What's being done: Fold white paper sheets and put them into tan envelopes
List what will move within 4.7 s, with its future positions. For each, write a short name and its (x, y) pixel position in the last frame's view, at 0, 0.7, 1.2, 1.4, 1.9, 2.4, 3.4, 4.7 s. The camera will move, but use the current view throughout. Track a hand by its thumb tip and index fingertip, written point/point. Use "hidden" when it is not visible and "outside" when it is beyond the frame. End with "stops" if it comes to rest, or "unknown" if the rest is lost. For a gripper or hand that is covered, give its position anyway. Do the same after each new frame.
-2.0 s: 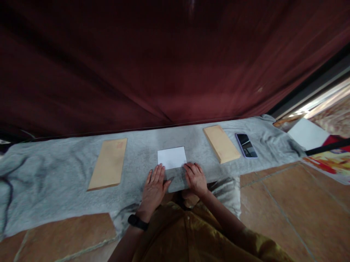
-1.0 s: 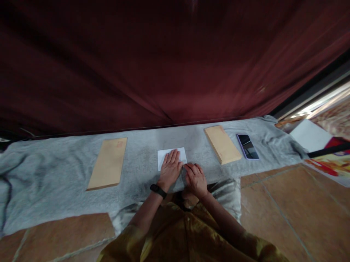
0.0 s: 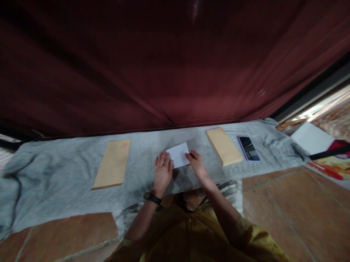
left hand: (171, 163)/(170, 154) (173, 156)/(177, 154) (166, 156)/(166, 155) (164, 158)/(163, 156) (165, 159)/(165, 157) (163, 158)/(162, 151) (165, 160)/(164, 152) (177, 163)/(177, 155)
right hand: (186, 154)/(184, 155) (177, 167)/(171, 158) (187, 160)/(188, 150) (191, 157)/(190, 151) stops

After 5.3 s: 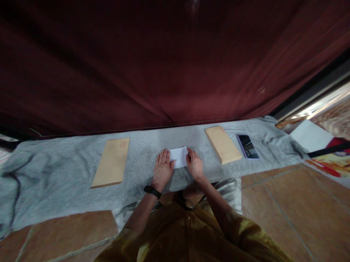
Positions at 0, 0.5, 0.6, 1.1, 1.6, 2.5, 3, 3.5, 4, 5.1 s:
left hand: (173, 162)/(170, 152) (168, 161)/(166, 152) (168, 161)/(166, 152) (168, 161)/(165, 152) (166, 161)/(163, 152) (180, 172)/(181, 163) (182, 173)/(182, 162) (178, 165)/(178, 155) (170, 165)/(169, 155) (166, 166)/(166, 157)
right hand: (189, 156)/(188, 150) (189, 156)/(187, 149) (186, 156)/(183, 149) (173, 162)/(171, 154) (182, 159)/(181, 150) (184, 159)/(183, 150) (184, 159)/(183, 151) (184, 159)/(183, 151) (184, 159)/(183, 151) (177, 164)/(176, 156)

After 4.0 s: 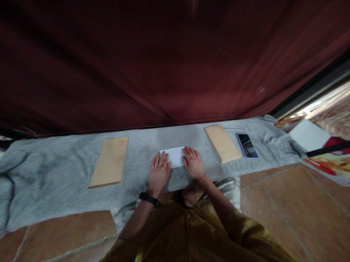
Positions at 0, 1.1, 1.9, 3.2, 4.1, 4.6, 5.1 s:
left hand: (169, 165)/(168, 155) (166, 165)/(166, 156) (161, 168)/(165, 157) (181, 161)/(181, 152) (166, 161)/(165, 151) stops
right hand: (184, 159)/(183, 150) (177, 163)/(175, 155) (188, 162)/(184, 154) (188, 163)/(184, 154) (186, 161)/(182, 153) (172, 161)/(169, 154) (181, 157)/(181, 149)

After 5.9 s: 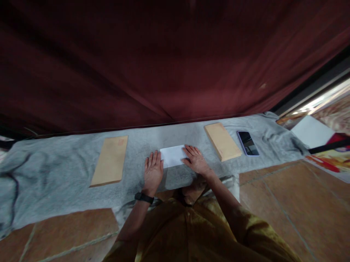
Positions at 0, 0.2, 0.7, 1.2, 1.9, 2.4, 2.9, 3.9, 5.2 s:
left hand: (162, 162)/(160, 153) (164, 163)/(162, 153) (172, 173)/(169, 161) (176, 176)/(175, 164) (170, 176)/(167, 165) (182, 168)/(183, 158) (179, 160)/(178, 150) (172, 159)/(167, 149) (124, 165)/(103, 161)

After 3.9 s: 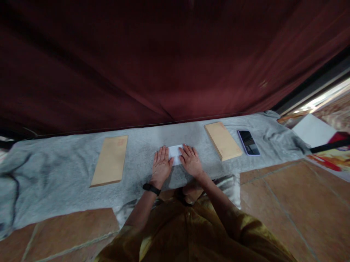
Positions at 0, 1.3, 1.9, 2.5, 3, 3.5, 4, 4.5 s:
tan envelope with red print: (110, 160) (110, 160) (108, 162) (120, 168) (126, 167) (128, 166) (130, 168) (130, 168)
left hand: (172, 159)/(167, 149) (124, 165)/(102, 161) (98, 171)/(93, 169) (133, 175)/(130, 172) (141, 176)/(137, 176) (139, 176)/(133, 180) (144, 177)/(144, 182) (180, 171)/(178, 160)

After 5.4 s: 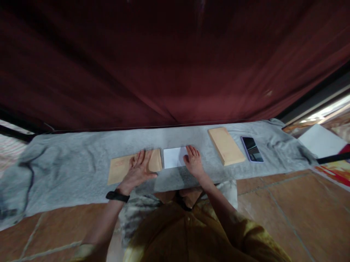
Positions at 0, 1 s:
right hand: (186, 157)/(186, 148) (157, 165)/(157, 164)

